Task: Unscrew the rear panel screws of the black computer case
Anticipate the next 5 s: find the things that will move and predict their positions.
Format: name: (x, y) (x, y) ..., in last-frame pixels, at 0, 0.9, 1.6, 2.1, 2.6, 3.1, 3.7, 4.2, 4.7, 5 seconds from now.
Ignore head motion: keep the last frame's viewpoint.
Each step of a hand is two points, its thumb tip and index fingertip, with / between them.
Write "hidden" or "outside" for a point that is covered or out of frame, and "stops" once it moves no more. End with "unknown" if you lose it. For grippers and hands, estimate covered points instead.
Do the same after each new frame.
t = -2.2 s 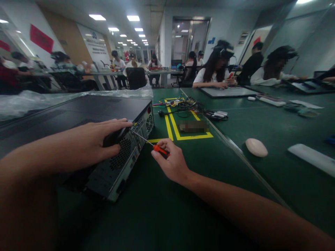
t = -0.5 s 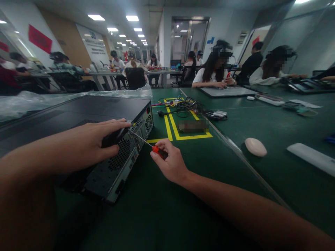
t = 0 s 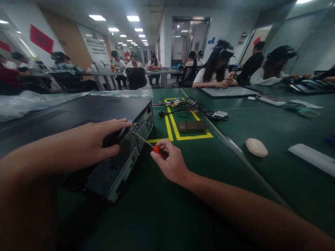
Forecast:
orange and black screwdriver: (156, 149) (156, 149) (157, 146) (156, 148) (157, 148) (156, 156) (155, 157) (155, 156) (155, 155) (158, 152)
left hand: (120, 145)/(129, 123) (120, 145)/(128, 123) (136, 129)/(139, 106) (158, 108)/(153, 97) (153, 109)/(153, 103) (156, 109)/(158, 107) stops
right hand: (152, 153)/(155, 149) (152, 154)/(156, 149) (154, 150)/(154, 145) (155, 152)/(156, 147) (155, 152)/(156, 148) (155, 161)/(156, 157) (155, 162)/(156, 155) (155, 160)/(156, 156) (154, 160)/(158, 157) (157, 156)/(157, 153)

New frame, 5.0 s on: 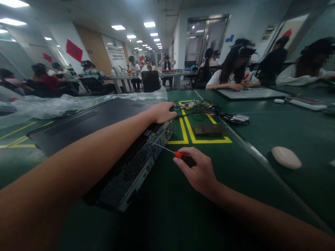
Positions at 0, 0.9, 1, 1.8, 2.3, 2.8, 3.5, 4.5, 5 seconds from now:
orange and black screwdriver: (177, 153) (178, 152) (179, 149) (179, 154) (178, 156) (178, 155) (176, 156) (177, 157) (173, 161)
right hand: (176, 158)/(176, 155) (179, 155)/(178, 152) (180, 154)/(180, 148) (181, 160)/(181, 159) (179, 161)/(180, 162) (180, 160)/(179, 158) (177, 160)/(174, 157) (178, 163)/(179, 156) (174, 166)/(175, 162)

